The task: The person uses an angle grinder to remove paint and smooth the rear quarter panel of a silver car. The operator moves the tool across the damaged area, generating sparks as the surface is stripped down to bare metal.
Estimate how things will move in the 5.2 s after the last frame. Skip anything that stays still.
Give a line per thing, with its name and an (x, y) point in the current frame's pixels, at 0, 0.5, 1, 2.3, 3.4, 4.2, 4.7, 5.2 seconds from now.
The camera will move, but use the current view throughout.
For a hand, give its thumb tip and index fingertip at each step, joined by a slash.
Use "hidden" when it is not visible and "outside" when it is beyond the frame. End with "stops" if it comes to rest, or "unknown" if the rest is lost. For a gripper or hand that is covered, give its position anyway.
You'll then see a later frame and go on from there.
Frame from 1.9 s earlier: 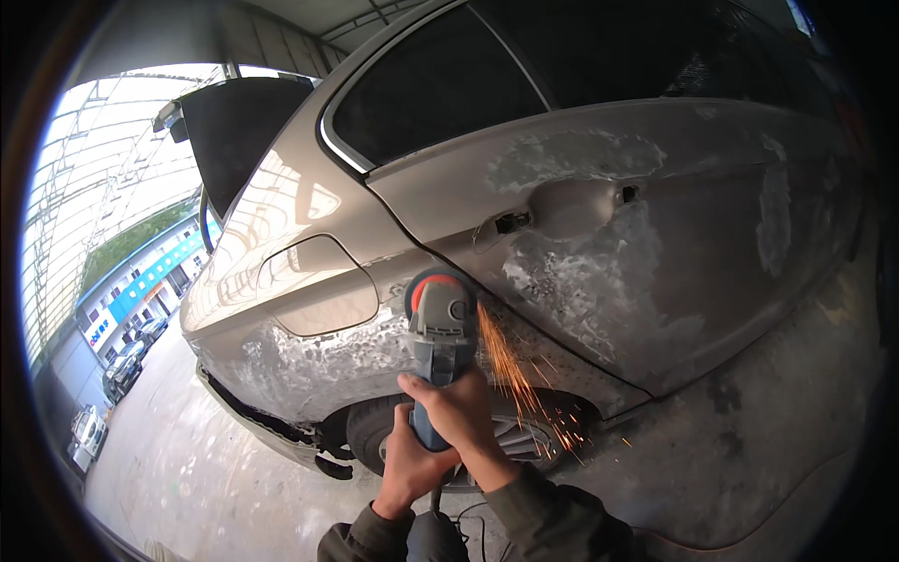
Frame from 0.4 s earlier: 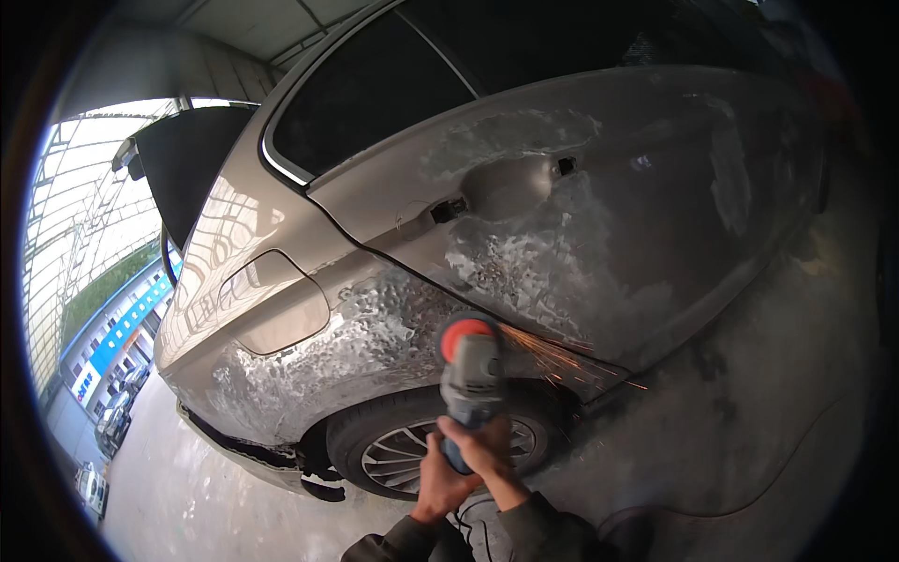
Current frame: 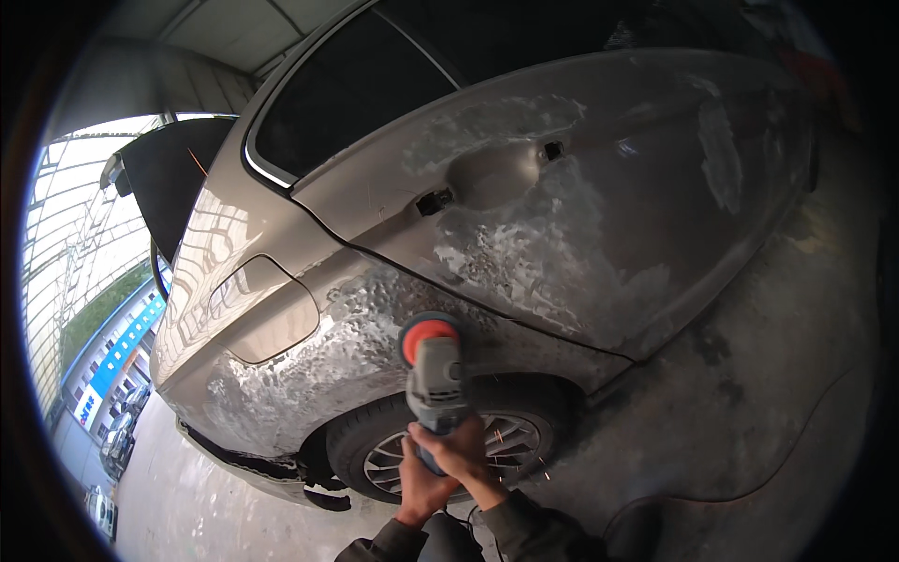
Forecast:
gray and blue angle grinder: (435, 384) (410, 392) (419, 394) (469, 367) (502, 398) (521, 391) (547, 403) (451, 414)
left hand: (470, 465)/(426, 437) (453, 469)/(413, 439) (459, 478)/(412, 449) (487, 464)/(445, 427) (501, 476)/(464, 443) (510, 465)/(475, 432) (523, 471)/(499, 437) (465, 474)/(430, 450)
right hand: (416, 425)/(429, 407) (394, 436)/(410, 411) (398, 436)/(417, 413) (436, 404)/(454, 392) (468, 432)/(477, 421) (486, 419)/(493, 408) (515, 422)/(523, 413) (425, 448)/(441, 425)

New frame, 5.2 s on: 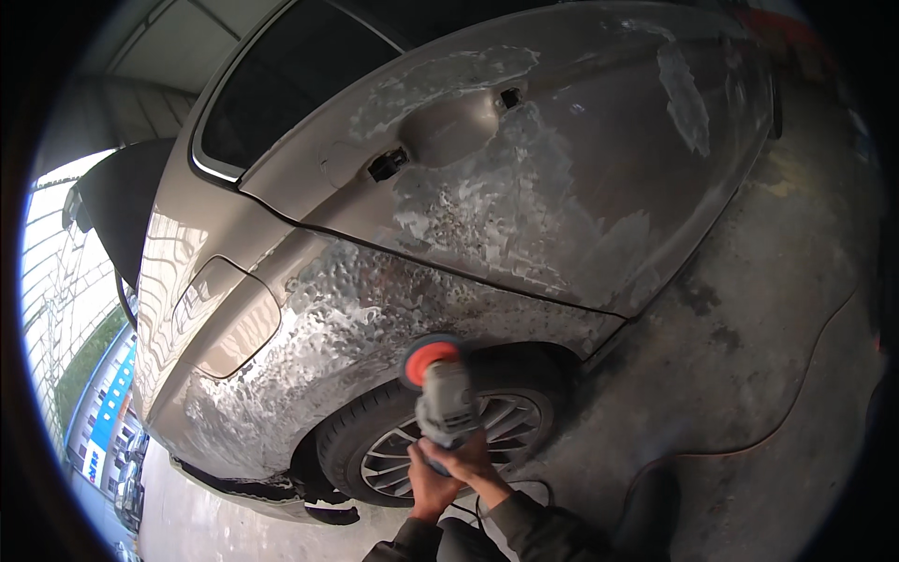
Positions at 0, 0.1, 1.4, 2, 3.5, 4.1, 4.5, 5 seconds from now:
gray and blue angle grinder: (444, 400) (492, 385) (482, 401) (490, 388) (502, 382) (503, 373) (521, 375) (507, 385)
left hand: (470, 463)/(428, 443) (487, 455)/(449, 429) (499, 471)/(455, 445) (512, 459)/(466, 432) (520, 460)/(475, 434) (526, 456)/(478, 424) (536, 457)/(489, 426) (522, 459)/(478, 431)
right hand: (422, 441)/(435, 413) (457, 421)/(462, 409) (452, 442)/(462, 424) (466, 428)/(475, 412) (477, 420)/(489, 402) (477, 413)/(492, 395) (494, 409)/(505, 397) (481, 420)/(492, 405)

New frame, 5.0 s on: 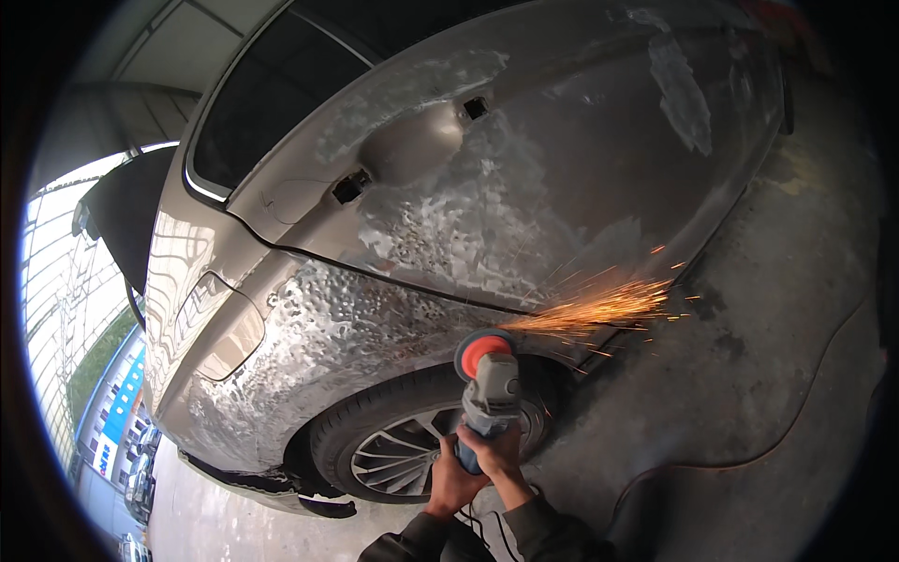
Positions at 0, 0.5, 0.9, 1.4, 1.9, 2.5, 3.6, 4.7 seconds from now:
gray and blue angle grinder: (489, 393) (510, 394) (508, 390) (508, 399) (514, 372) (568, 412) (517, 386) (531, 384)
left hand: (500, 467)/(459, 436) (513, 471)/(473, 438) (513, 468)/(472, 432) (511, 476)/(472, 442) (523, 454)/(476, 420) (554, 483)/(526, 448) (540, 454)/(498, 434) (547, 456)/(505, 431)
right hand: (459, 428)/(473, 412) (477, 422)/(489, 412) (476, 420)/(489, 408) (478, 427)/(489, 415) (497, 402)/(500, 396) (548, 428)/(549, 423) (497, 424)/(505, 411) (506, 420)/(514, 407)

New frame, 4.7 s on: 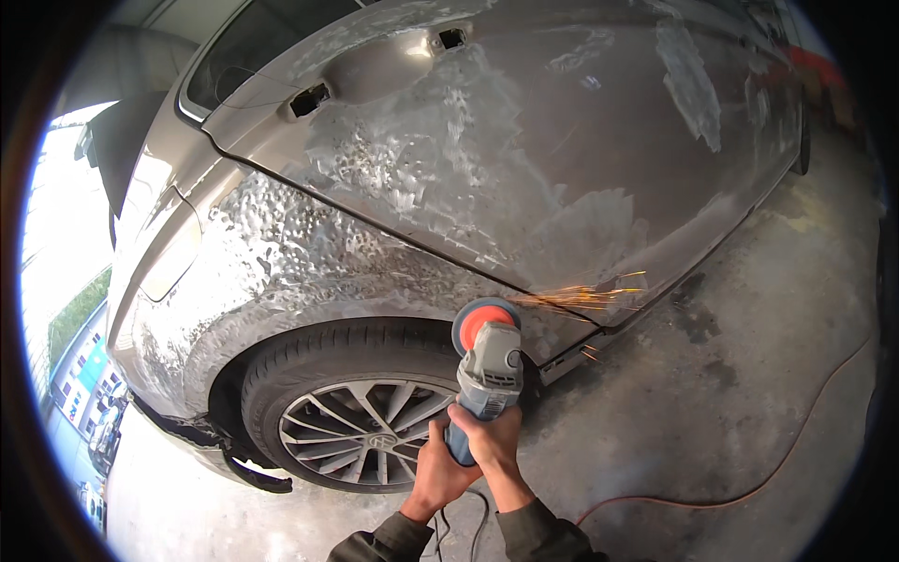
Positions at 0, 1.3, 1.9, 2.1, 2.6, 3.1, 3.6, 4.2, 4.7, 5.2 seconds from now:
gray and blue angle grinder: (487, 371) (522, 388) (524, 395) (520, 390) (476, 416) (519, 402) (509, 411) (506, 402) (520, 395) (528, 382)
left hand: (493, 460)/(450, 422) (510, 462)/(477, 424) (508, 466)/(477, 427) (511, 463)/(476, 424) (481, 488)/(443, 460) (495, 470)/(471, 439) (491, 473)/(467, 436) (486, 474)/(456, 438) (502, 466)/(472, 428) (520, 459)/(484, 421)
right hand: (451, 408)/(464, 396) (488, 410)/(498, 400) (489, 414)/(500, 405) (486, 412)/(497, 402) (446, 443)/(452, 433) (493, 422)/(493, 412) (482, 430)/(485, 415) (474, 422)/(480, 412) (485, 415)/(493, 408) (495, 406)/(506, 395)

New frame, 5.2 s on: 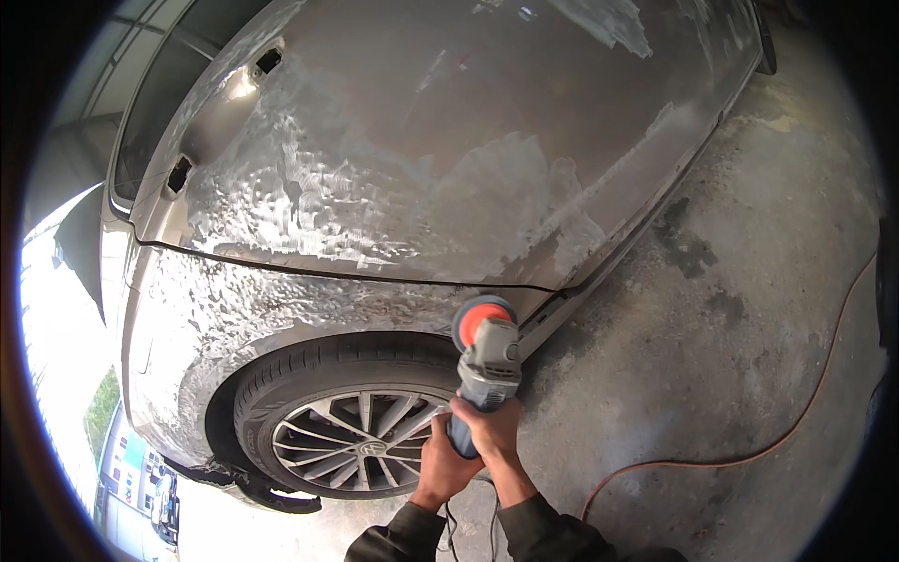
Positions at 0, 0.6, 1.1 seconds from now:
gray and blue angle grinder: (486, 368) (459, 362) (465, 360)
left hand: (494, 451)/(451, 416) (473, 451)/(426, 416) (471, 451)/(426, 413)
right hand: (453, 401)/(465, 387) (428, 398)/(439, 388) (430, 395)/(441, 384)

